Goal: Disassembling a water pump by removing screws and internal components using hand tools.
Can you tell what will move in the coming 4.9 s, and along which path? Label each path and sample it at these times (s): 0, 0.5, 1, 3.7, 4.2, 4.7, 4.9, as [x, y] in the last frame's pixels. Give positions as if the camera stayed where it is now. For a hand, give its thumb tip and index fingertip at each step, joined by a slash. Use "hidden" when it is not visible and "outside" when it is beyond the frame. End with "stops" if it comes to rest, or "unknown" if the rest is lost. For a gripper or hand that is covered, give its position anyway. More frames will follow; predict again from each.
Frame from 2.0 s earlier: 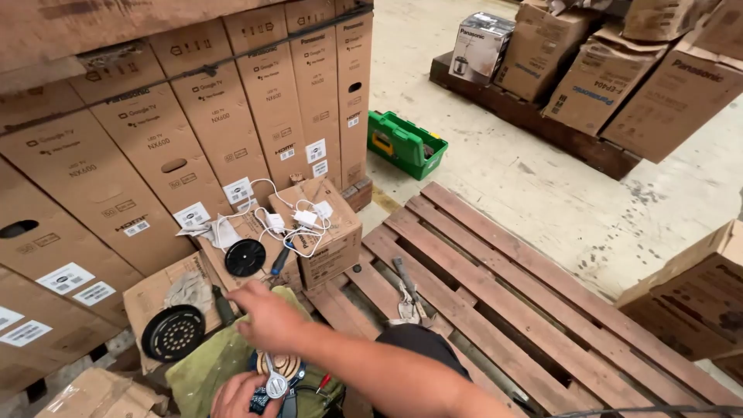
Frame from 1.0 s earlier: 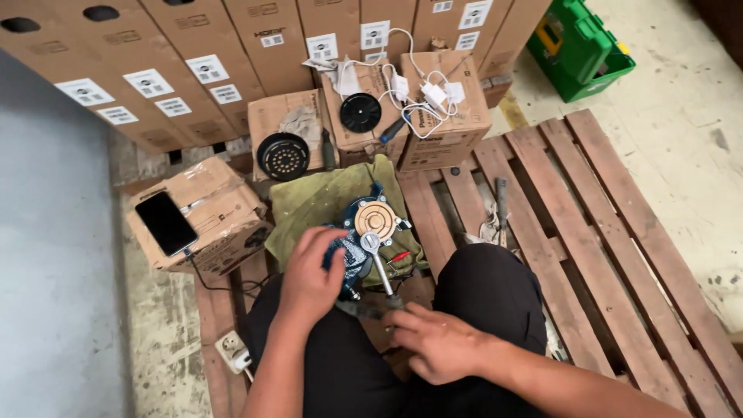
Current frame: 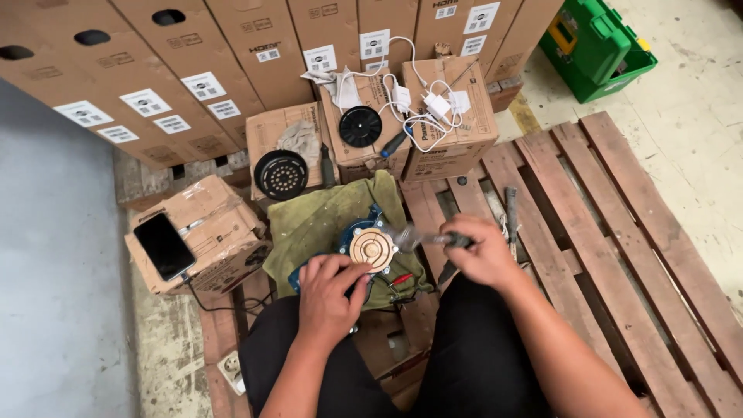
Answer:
ratchet wrench with dark handle: [434, 239] [503, 136] [466, 124] [474, 132] stops
left hand: [367, 279]/[371, 268] [371, 276]/[356, 282] [356, 278]/[360, 271] unknown
right hand: [448, 243]/[438, 242] [497, 160]/[496, 164] [464, 147]/[470, 132] [379, 225]/[371, 207] [419, 257]/[406, 257] [383, 274]/[366, 237] [373, 254]/[369, 237]

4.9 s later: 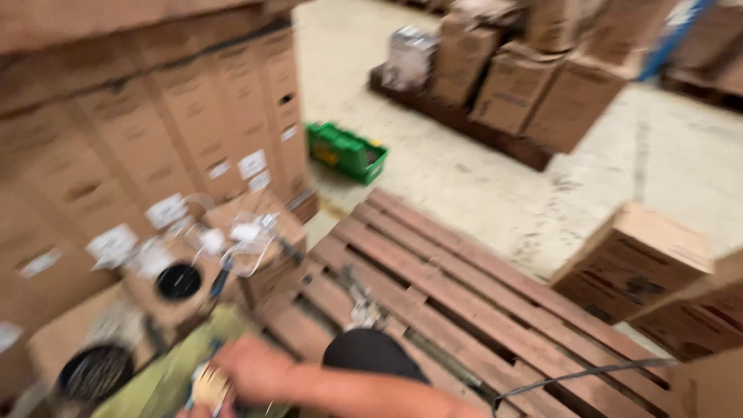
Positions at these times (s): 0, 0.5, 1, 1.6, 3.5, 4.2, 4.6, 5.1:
blue water pump: [209, 392] [183, 413] [183, 417] outside hidden hidden [205, 402] [196, 399]
left hand: [251, 366]/[236, 370] [223, 405]/[218, 404] [224, 408]/[216, 404] [228, 400]/[218, 400] unknown
right hand: [226, 382]/[216, 369] [196, 372]/[216, 360] [203, 378]/[195, 355] [185, 381]/[205, 351] [180, 373]/[204, 363] [188, 378]/[206, 356] [225, 358]/[218, 361] [221, 379]/[205, 370]

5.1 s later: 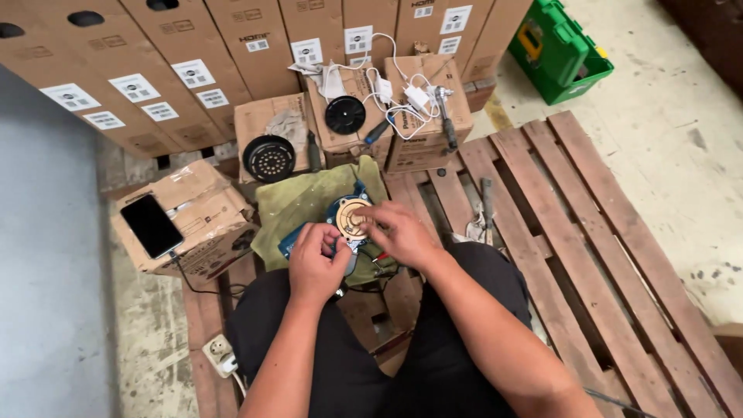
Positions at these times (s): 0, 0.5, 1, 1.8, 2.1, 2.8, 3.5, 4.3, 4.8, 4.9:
blue water pump: [337, 230] [338, 227] [340, 217] [338, 215] [336, 217] [331, 234] [333, 237] [336, 231] stops
round brass pump cover: [353, 217] [353, 217] [353, 217] [353, 217] [353, 217] [352, 226] [417, 195] [430, 201] stops
small metal screws: hidden hidden [371, 220] [345, 176] hidden hidden hidden hidden hidden hidden
left hand: [342, 243]/[336, 239] [342, 236]/[344, 227] [367, 228]/[356, 218] [370, 233]/[340, 198] [369, 232]/[340, 197] [355, 259]/[317, 214] [352, 255]/[319, 219] [356, 220]/[354, 218] stops
right hand: [360, 226]/[351, 212] [375, 219]/[370, 219] [377, 215]/[373, 219] [347, 184]/[338, 182] [360, 173]/[347, 171] [371, 237]/[335, 210] [410, 207]/[409, 177] [424, 209]/[433, 185] [418, 212]/[429, 185] [419, 213]/[430, 184]

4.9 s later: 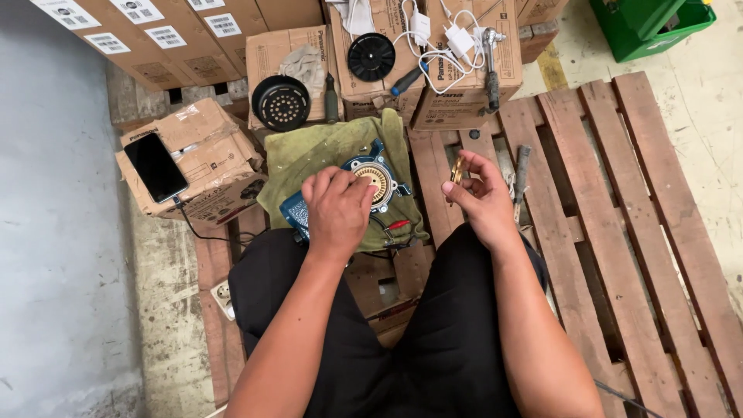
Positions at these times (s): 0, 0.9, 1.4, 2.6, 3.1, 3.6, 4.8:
blue water pump: [348, 197] [362, 189] [361, 183] [355, 186] [348, 190] [349, 201] [337, 195]
round brass pump cover: [456, 173] [498, 164] [418, 73] [407, 60] stops
flat screwdriver with dark green handle: [331, 89] [331, 89] [331, 89] [330, 88] [424, 128] [390, 275] [410, 234]
left hand: [375, 186]/[367, 183] [393, 196]/[364, 150] [403, 216]/[365, 154] [397, 212]/[371, 158] [391, 212]/[366, 151] [383, 221]/[363, 155] [368, 204]/[340, 145]
right hand: [446, 186]/[464, 153] [511, 155]/[503, 157] [420, 75]/[426, 70] [321, 116]/[324, 100] [435, 157]/[416, 135] [398, 324]/[405, 324] [421, 263]/[433, 242]

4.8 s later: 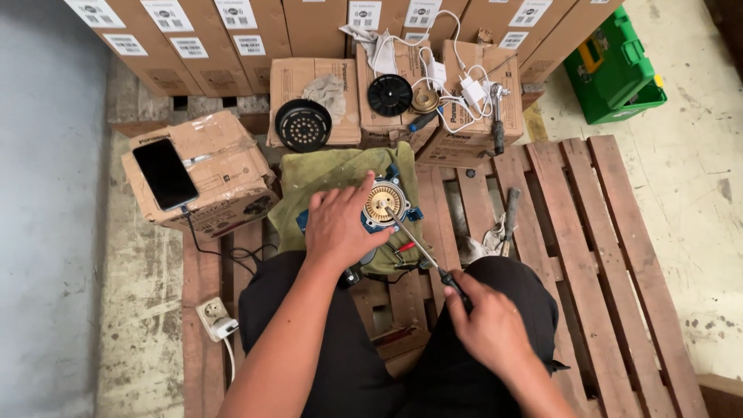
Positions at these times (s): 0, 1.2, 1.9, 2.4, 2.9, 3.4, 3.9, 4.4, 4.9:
blue water pump: [365, 218] [372, 224] [380, 222] [384, 217] [378, 220] [378, 222] [376, 225] [374, 226] [380, 229]
toothed brass impeller: [384, 203] [384, 203] [384, 203] [384, 203] [384, 203] [403, 211] [398, 211] [395, 211] [401, 214]
flat screwdriver with dark green handle: [432, 261] [448, 254] [470, 237] [449, 222] [468, 214] [488, 199] [460, 221] [460, 235] [460, 231]
left hand: [394, 229]/[371, 170] [393, 237]/[379, 176] [405, 239]/[381, 177] [395, 236]/[380, 186] [402, 219]/[398, 205] [406, 213]/[400, 208] [404, 213]/[398, 205] [399, 223]/[401, 195] [409, 216]/[403, 211]
right hand: [446, 290]/[453, 271] [470, 282]/[475, 267] [490, 252]/[491, 240] [458, 237]/[468, 236] [476, 239]/[477, 240] [494, 225]/[492, 240] [471, 237]/[477, 232] [481, 249]/[492, 246] [480, 244]/[490, 240]

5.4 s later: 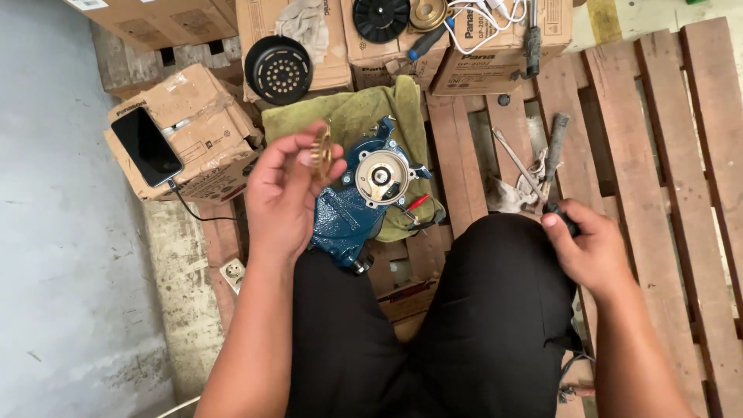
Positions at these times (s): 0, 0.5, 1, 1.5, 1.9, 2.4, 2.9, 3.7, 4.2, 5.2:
blue water pump: [358, 200] [358, 200] [358, 200] [358, 200] [358, 200] [358, 200] [358, 200] [348, 202] [342, 203] [349, 204]
toothed brass impeller: [322, 154] [328, 180] [323, 185] [324, 196] [320, 197] [313, 180] [317, 179] [248, 208] [250, 199] [274, 190]
flat screwdriver with dark green handle: [536, 188] [493, 181] [497, 172] [500, 171] [502, 170] [456, 204] [448, 224] [337, 174] [327, 211] [332, 182]
left hand: [311, 157]/[317, 143] [310, 187]/[323, 148] [322, 190]/[323, 152] [321, 189]/[337, 177] [299, 183]/[330, 177] [306, 182]/[311, 154] [317, 182]/[318, 156] [247, 210]/[222, 188] [249, 199]/[230, 181] [274, 191]/[260, 173]
right hand: [548, 217]/[552, 225] [491, 218]/[486, 224] [491, 211]/[484, 220] [491, 210]/[486, 219] [492, 209]/[486, 219] [484, 236]/[487, 218] [477, 253]/[479, 234] [391, 189]/[385, 169] [386, 186]/[382, 187] [386, 194]/[383, 174]

